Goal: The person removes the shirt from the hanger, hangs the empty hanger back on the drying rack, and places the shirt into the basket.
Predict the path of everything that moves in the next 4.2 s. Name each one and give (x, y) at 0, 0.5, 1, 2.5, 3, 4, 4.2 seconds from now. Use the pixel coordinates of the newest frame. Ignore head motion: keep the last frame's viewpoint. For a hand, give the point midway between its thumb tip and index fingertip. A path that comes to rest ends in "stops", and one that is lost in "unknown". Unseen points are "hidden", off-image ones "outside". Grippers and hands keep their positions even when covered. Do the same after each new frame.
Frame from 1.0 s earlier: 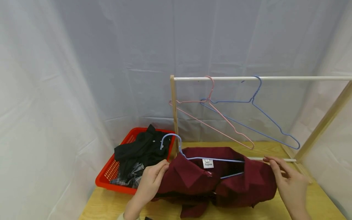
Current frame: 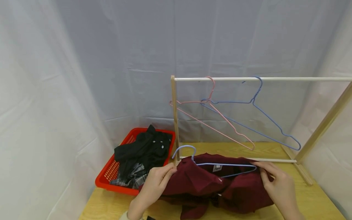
light blue wire hanger: (196, 165) (196, 163) (199, 165) (254, 152) (252, 132) (200, 102) (196, 105)
left hand: (172, 170) (170, 168) (175, 169) (164, 165) (166, 168) (169, 174) (169, 175)
right hand: (250, 163) (239, 171) (234, 171) (288, 166) (285, 149) (218, 115) (214, 117)

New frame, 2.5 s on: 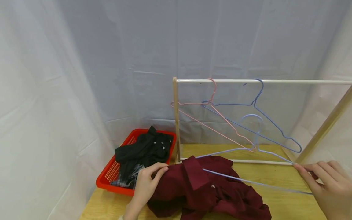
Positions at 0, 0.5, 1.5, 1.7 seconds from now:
light blue wire hanger: (256, 154) (253, 134) (201, 103) (197, 107)
left hand: (165, 166) (167, 169) (170, 175) (170, 176)
right hand: (290, 168) (287, 151) (219, 117) (215, 119)

